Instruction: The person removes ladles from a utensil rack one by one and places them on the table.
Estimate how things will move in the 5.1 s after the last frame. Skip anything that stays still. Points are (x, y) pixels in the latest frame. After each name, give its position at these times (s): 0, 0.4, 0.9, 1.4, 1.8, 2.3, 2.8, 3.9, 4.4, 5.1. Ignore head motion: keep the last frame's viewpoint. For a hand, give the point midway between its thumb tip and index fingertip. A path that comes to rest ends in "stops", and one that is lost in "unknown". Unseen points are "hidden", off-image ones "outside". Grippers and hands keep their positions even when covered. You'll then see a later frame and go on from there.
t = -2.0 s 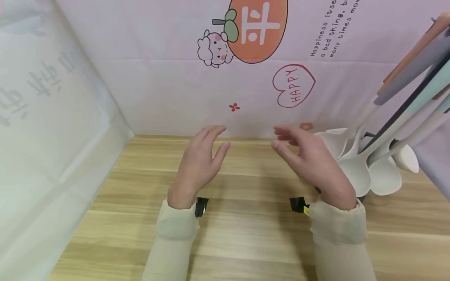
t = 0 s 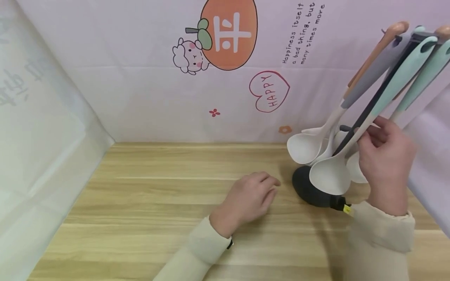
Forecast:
black utensil rack: (359, 123) (357, 126) (360, 124) (342, 126) (318, 125) (312, 124) stops
mint-handled white ladle: (369, 119) (369, 119) (368, 119) (339, 118) (308, 119) (301, 118) (300, 119) (289, 110) (255, 98) (200, 100)
mint-handled white ladle: (395, 116) (395, 116) (396, 115) (371, 116) (346, 119) (338, 119) stops
gray-handled white ladle: (341, 111) (341, 111) (339, 112) (319, 109) (294, 110) stops
left hand: (280, 185) (289, 190) (301, 172) (295, 163) (292, 153) (296, 142) (296, 143) (284, 137) (259, 124) (220, 115)
right hand: (370, 122) (363, 124) (362, 125) (344, 124) (319, 127) (313, 127) stops

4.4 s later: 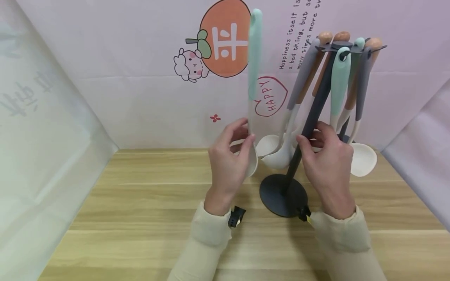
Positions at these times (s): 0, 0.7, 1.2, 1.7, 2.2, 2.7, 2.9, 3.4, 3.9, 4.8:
mint-handled white ladle: (252, 103) (199, 106) (161, 102) (144, 125) (123, 155) (118, 183) (116, 186) (116, 187) (115, 187) (111, 195)
left hand: (256, 128) (219, 120) (176, 113) (151, 129) (131, 155) (123, 181) (122, 184) (121, 186) (119, 186) (203, 139)

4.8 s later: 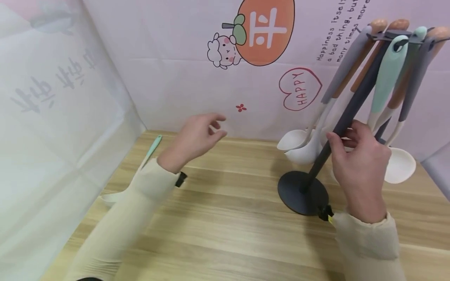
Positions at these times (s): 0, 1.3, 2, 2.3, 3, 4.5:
mint-handled white ladle: (373, 119) (373, 119) (373, 119) (365, 127) (363, 127) (380, 126)
left hand: (230, 127) (283, 146) (337, 150) (345, 141) (346, 141) (351, 143)
right hand: (339, 127) (351, 150) (361, 134) (364, 133) (355, 132) (355, 135)

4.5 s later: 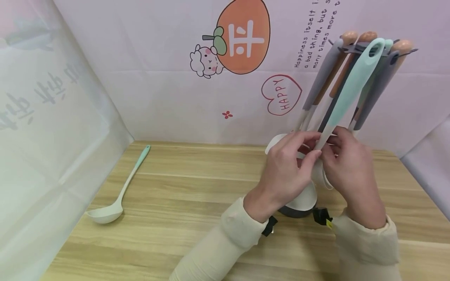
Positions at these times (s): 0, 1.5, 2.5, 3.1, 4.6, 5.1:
mint-handled white ladle: (329, 129) (225, 141) (159, 173) (153, 181) (149, 179) (148, 180)
left hand: (324, 144) (230, 149) (166, 173) (157, 184) (152, 181) (152, 180)
right hand: (332, 136) (325, 134) stops

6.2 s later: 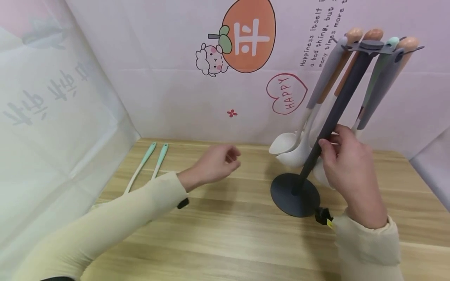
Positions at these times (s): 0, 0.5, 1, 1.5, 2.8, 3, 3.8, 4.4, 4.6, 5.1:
gray-handled white ladle: (308, 111) (308, 111) (308, 112) (298, 111) (295, 116) (295, 116) (293, 114) (273, 109) (258, 111) (204, 126)
left hand: (244, 159) (297, 133) (309, 119) (300, 118) (297, 127) (297, 127) (296, 124) (278, 119) (263, 123) (212, 136)

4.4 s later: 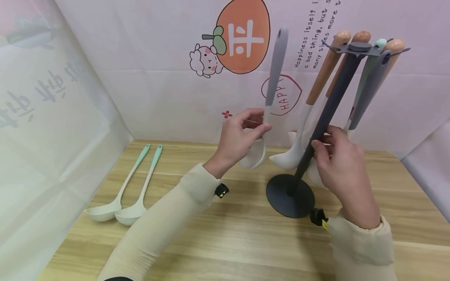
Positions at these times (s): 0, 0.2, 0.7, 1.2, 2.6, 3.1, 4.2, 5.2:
gray-handled white ladle: (268, 110) (253, 113) (198, 128) (176, 160) (170, 179) stops
left hand: (273, 121) (258, 124) (206, 138) (183, 166) (174, 187) (173, 188) (174, 181) (293, 136)

